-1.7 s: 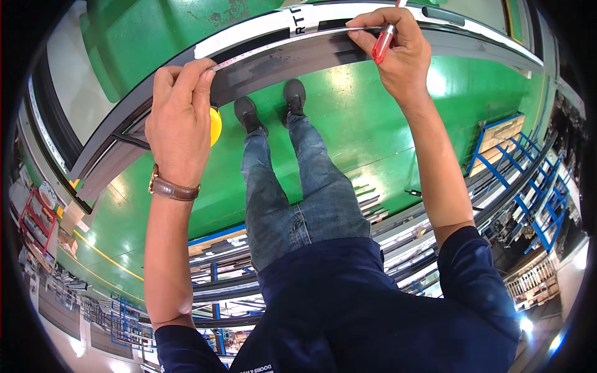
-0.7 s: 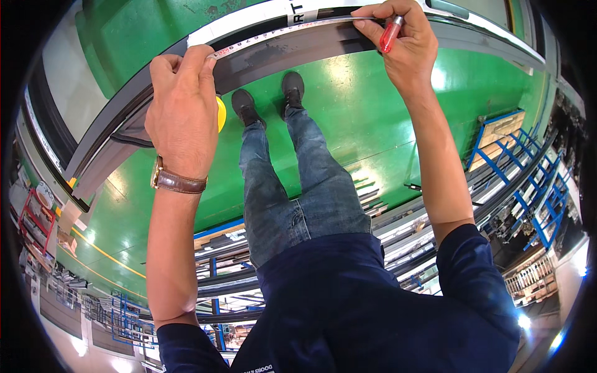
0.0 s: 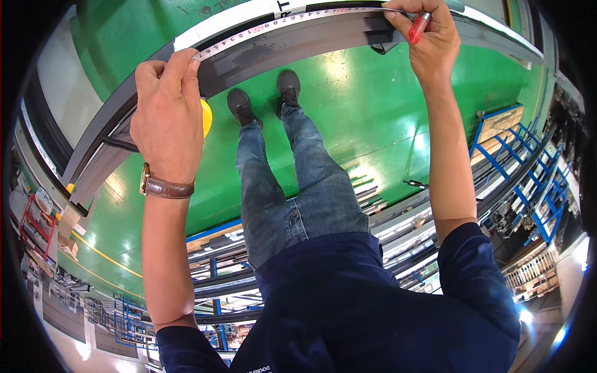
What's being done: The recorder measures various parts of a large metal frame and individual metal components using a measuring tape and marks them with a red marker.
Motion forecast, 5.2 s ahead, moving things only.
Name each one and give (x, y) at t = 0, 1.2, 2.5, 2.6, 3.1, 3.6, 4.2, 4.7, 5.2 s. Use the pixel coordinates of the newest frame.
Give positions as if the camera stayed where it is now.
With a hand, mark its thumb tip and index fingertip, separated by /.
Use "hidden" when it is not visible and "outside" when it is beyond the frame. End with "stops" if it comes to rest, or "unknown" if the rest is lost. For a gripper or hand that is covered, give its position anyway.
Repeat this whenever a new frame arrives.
red marker pen: (419, 26) (410, 27) (417, 45) (421, 49) (419, 61) (389, 75) (371, 77) (343, 61) (325, 53)
right hand: (388, 12)/(407, 9) (382, 23)/(396, 12) (386, 30)/(396, 25) (398, 32)/(400, 28) (440, 54)/(392, 38) (411, 61)/(361, 63) (344, 63)/(352, 65) (303, 50)/(324, 45) (283, 61)/(306, 59)

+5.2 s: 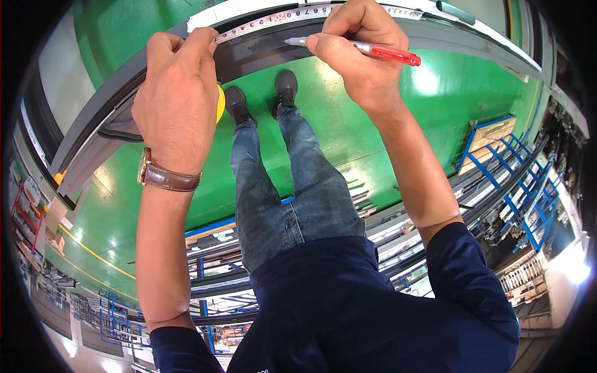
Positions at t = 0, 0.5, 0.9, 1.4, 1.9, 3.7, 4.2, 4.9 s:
yellow tape measure: (220, 104) (215, 106) (210, 108) (208, 110) (220, 101) (226, 100) stops
red marker pen: (356, 48) (362, 58) (315, 113) (260, 277) (361, 100) (324, 36) stops
right hand: (312, 50)/(336, 51) (325, 45)/(346, 44) (294, 119)/(308, 103) (276, 241)/(267, 223) (319, 101)/(334, 91) (286, 36)/(302, 28) stops

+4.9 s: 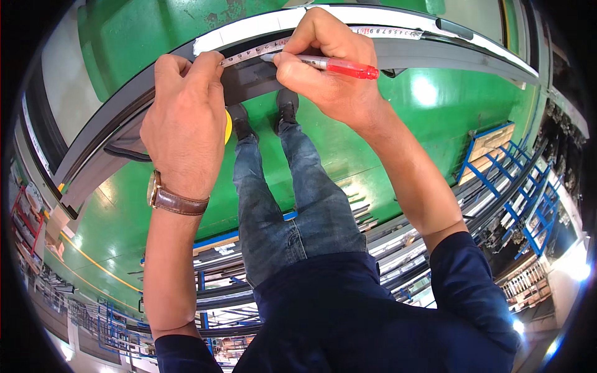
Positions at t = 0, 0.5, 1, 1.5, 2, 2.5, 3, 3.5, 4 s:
yellow tape measure: (228, 126) (222, 129) (217, 132) (221, 207) (253, 259) (350, 230) (483, 144) (487, 123) (485, 115)
red marker pen: (322, 63) (322, 63) (338, 138) (352, 158) (337, 202) (495, 117) (517, 108) (525, 90) (523, 90)
right hand: (285, 64)/(301, 54) (283, 66)/(301, 56) (306, 138)/(320, 135) (334, 145)/(322, 122) (318, 179)/(310, 173) (497, 103)/(492, 102) (518, 95)/(514, 96) (523, 80)/(521, 81) (521, 81)/(519, 81)

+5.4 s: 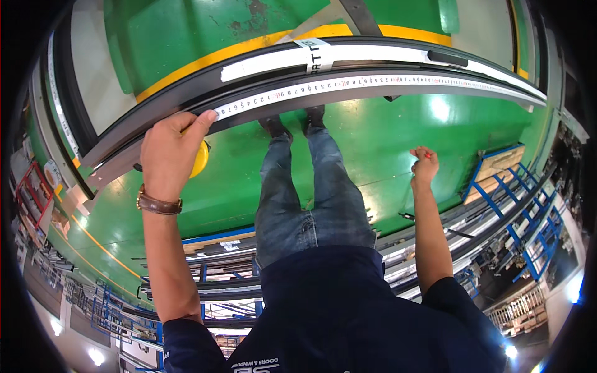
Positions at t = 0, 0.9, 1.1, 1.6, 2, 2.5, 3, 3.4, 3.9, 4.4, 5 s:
yellow tape measure: (199, 159) (198, 158) (198, 158) (198, 157) (198, 157) (198, 157) (199, 157) (198, 158) (284, 208) (321, 239) (293, 228)
red marker pen: (422, 159) (407, 161) (405, 162) (404, 163) (402, 163) (401, 162) (399, 162) (400, 161) (467, 137) (356, 72) (368, 67)
left hand: (214, 114)/(197, 133) (211, 112)/(196, 132) (211, 113)/(197, 131) (212, 112)/(196, 133) (211, 112)/(195, 132) (211, 112)/(196, 132) (214, 113)/(198, 129) (212, 113)/(197, 131) (313, 194)/(301, 190) (344, 223)/(333, 223) (305, 214)/(297, 216)
right hand: (419, 148)/(420, 147) (402, 151)/(403, 150) stops

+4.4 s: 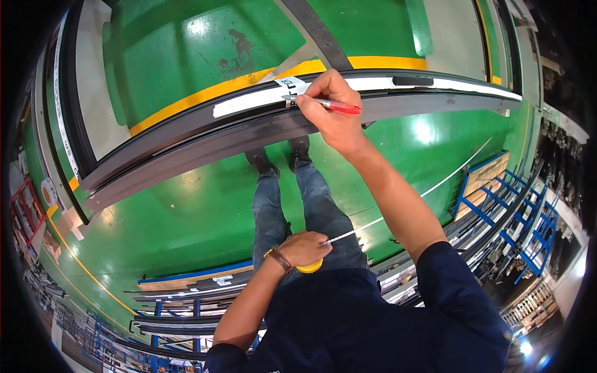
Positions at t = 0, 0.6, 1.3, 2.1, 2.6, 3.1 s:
yellow tape measure: (310, 264) (283, 257) (280, 252) stops
red marker pen: (326, 104) (337, 99) (328, 112) (313, 106) (288, 108) (288, 106)
left hand: (330, 246)/(320, 248) (293, 243)/(287, 246) (284, 235)/(280, 239) stops
right hand: (299, 99)/(311, 97) (312, 93)/(318, 90) (305, 105)/(312, 100) (287, 103)/(300, 100) (262, 107)/(276, 103) (263, 106)/(277, 101)

